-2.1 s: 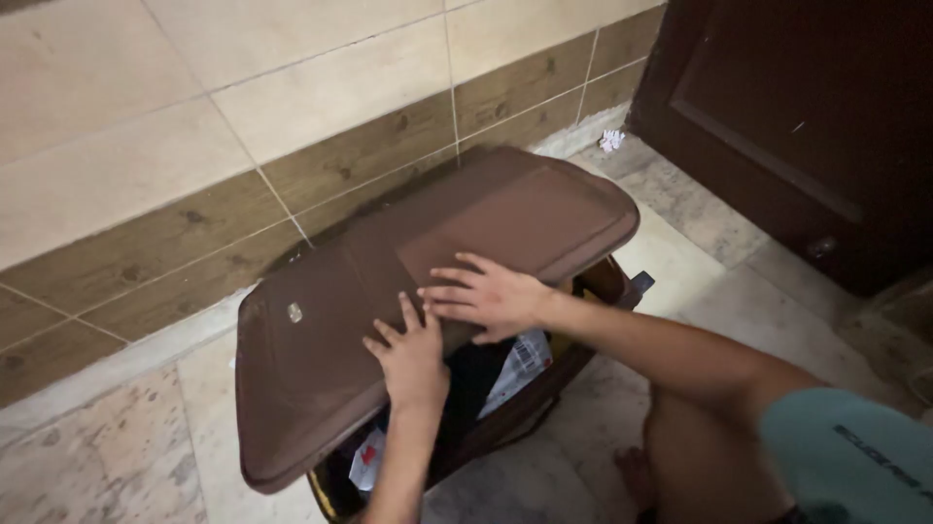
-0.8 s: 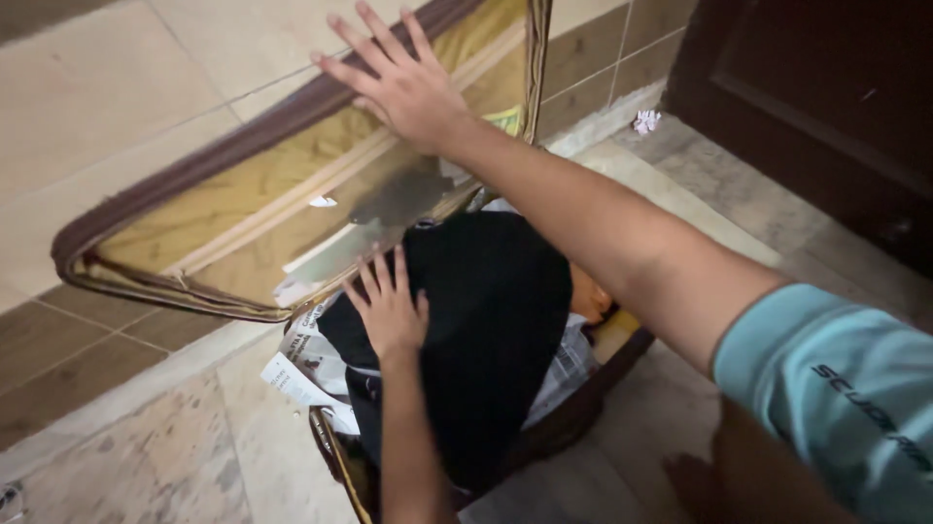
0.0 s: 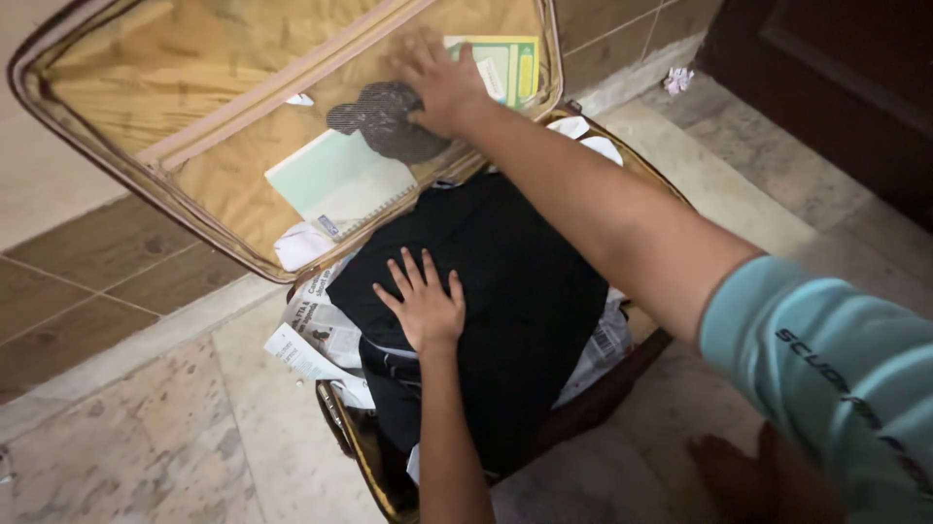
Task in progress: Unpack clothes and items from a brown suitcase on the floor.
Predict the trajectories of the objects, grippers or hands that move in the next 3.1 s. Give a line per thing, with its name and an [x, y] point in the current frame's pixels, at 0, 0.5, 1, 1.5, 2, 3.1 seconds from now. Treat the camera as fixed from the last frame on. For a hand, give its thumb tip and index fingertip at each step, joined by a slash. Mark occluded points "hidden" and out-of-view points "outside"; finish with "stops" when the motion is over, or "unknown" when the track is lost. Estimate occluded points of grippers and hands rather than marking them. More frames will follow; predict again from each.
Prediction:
brown suitcase lid with yellow lining: [299, 116] [400, 78] stops
black cloth with pale edge stripes: [488, 306] [488, 306] [470, 289] [463, 292] [476, 305] [481, 308]
left hand: [451, 274]/[420, 251] [458, 282]/[430, 259] [424, 290]/[409, 279] [376, 300]/[347, 299] [355, 258]/[328, 241] [535, 248]/[534, 174]
right hand: [411, 120]/[390, 53] [497, 299]/[474, 263] [536, 323]/[507, 284] [539, 330]/[517, 292] [538, 310]/[518, 274] [563, 263]/[538, 228]

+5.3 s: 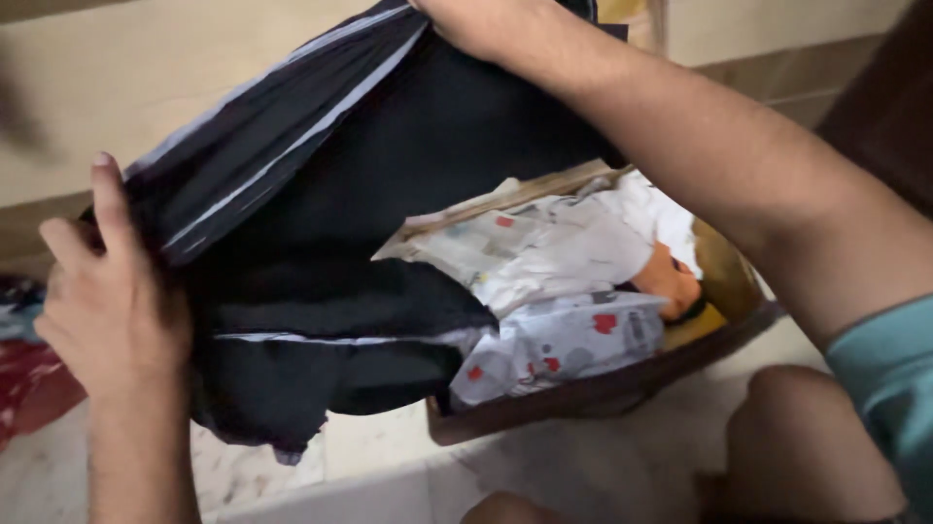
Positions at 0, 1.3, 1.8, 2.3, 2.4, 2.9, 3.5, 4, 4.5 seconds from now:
black cloth with pale edge stripes: [343, 204] [267, 505] [203, 283] [219, 280] [231, 301] [255, 361] [262, 353] [289, 326] [342, 298]

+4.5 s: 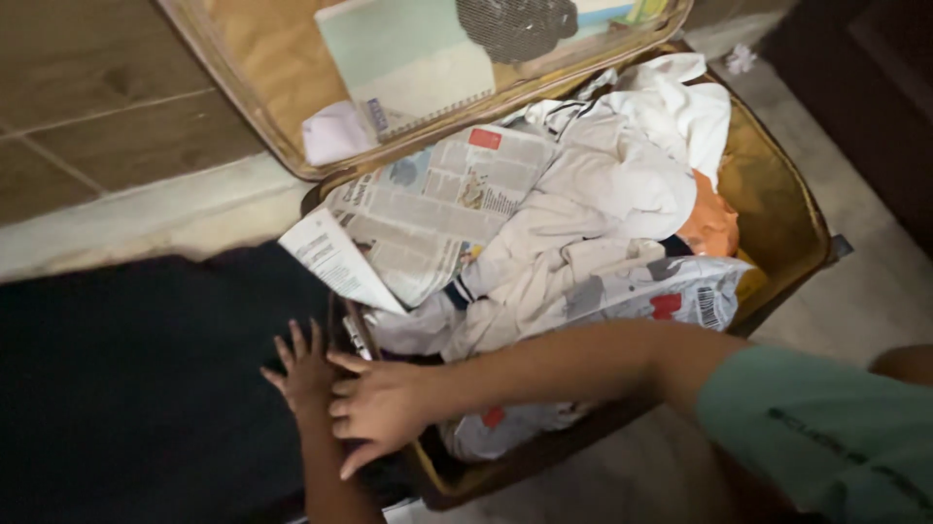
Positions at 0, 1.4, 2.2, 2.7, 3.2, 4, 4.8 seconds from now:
black cloth with pale edge stripes: [153, 393] [34, 499] [151, 362] stops
newspaper sheet: [423, 211] [423, 211] [423, 211] [423, 211] [423, 211] [512, 150] [640, 104]
left hand: [339, 351]/[318, 320] outside [421, 332]/[347, 298] [541, 222]/[504, 172] [469, 230]/[437, 195] [437, 204]/[426, 199] [445, 110]/[384, 83]
right hand: [355, 477]/[358, 430] [360, 473]/[353, 446] [497, 346]/[483, 332] [564, 229]/[563, 197] [563, 209]/[549, 168] [610, 181]/[594, 142] [729, 73]/[720, 17]

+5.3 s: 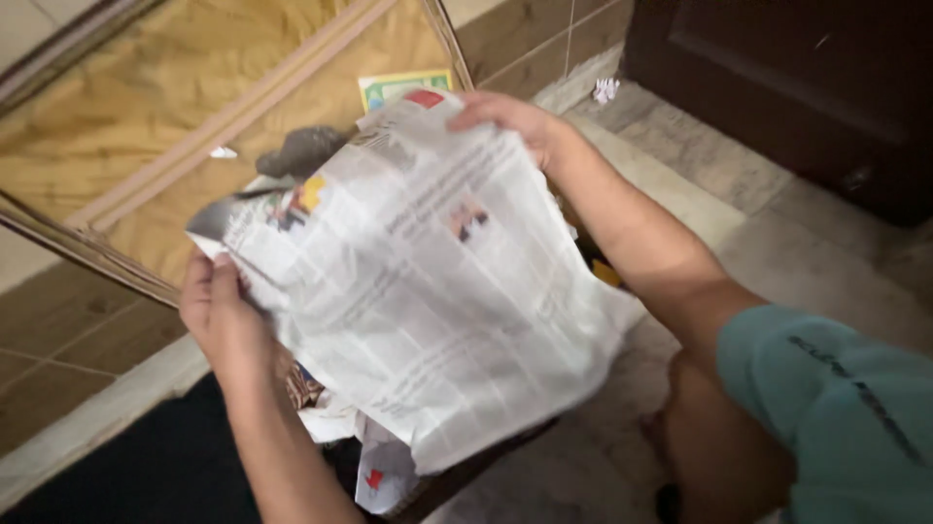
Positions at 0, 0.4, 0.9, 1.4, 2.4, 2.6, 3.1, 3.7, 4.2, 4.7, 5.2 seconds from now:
newspaper sheet: [423, 277] [429, 266] [451, 311] [428, 250] [415, 241] [413, 251] [407, 261] [412, 262] [428, 271] [422, 267] [422, 263]
left hand: [222, 250]/[223, 221] [294, 281]/[296, 287] [319, 289]/[291, 266] [269, 237]/[258, 229] [220, 230]/[243, 216] [221, 232]/[239, 218] [220, 234]/[238, 221] [224, 230]/[243, 220] [233, 233]/[252, 217] [226, 234]/[245, 225] [215, 236]/[231, 222]
right hand: [455, 100]/[414, 98] [494, 182]/[465, 165] [446, 182]/[438, 177] [432, 87]/[426, 94] [444, 40]/[436, 55] [445, 44]/[437, 61] [439, 50]/[433, 53] [444, 54]/[439, 57] [444, 63]/[442, 58] [440, 64]/[432, 59] [438, 52]/[433, 58]

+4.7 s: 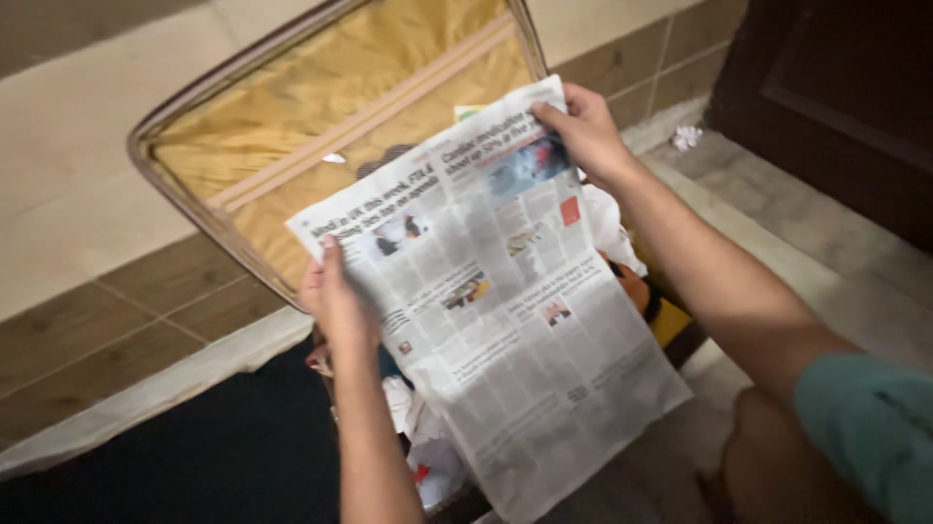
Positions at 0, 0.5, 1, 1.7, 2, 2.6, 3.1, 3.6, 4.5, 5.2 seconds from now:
newspaper sheet: [499, 291] [499, 288] [496, 288] [495, 289] [494, 287] [499, 266] [501, 204] [444, 196] [449, 161] [458, 178]
left hand: [332, 240]/[346, 234] [324, 242]/[337, 231] [325, 243]/[339, 232] [328, 242]/[340, 229] [326, 243]/[340, 230] [358, 245]/[369, 241] [396, 213]/[453, 175] [354, 242]/[350, 215] [380, 238]/[351, 227] [356, 228]/[346, 219]
right hand: [536, 106]/[528, 101] [536, 96]/[530, 100] [535, 98]/[527, 104] [536, 100]/[531, 104] [535, 101]/[529, 104] [557, 74]/[549, 77] [468, 230]/[445, 144] [545, 134]/[520, 113] [593, 36]/[589, 14] [598, 29]/[589, 27]

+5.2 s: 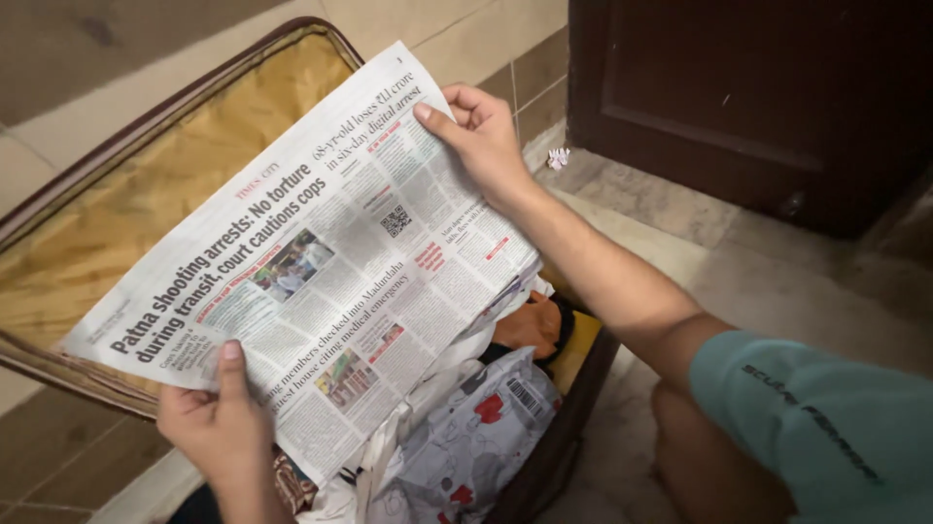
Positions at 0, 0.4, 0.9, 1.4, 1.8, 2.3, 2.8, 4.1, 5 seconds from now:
newspaper sheet: [328, 269] [336, 282] [330, 289] [336, 282] [342, 286] [342, 286] [338, 283] [393, 283] [277, 309]
left hand: [229, 347]/[217, 340] [238, 353]/[214, 336] [236, 358]/[213, 344] [237, 357]/[214, 346] [238, 354]/[220, 342] [237, 355]/[220, 345] [234, 355]/[212, 341] [332, 396]/[339, 436] [194, 438]/[182, 371]
right hand: [422, 110]/[416, 107] [397, 144]/[399, 124] [401, 143]/[410, 113] [407, 146]/[406, 116] [395, 173]/[401, 118] [394, 166]/[399, 117] [412, 132]/[403, 109] [420, 200]/[414, 147] [405, 201]/[390, 199]

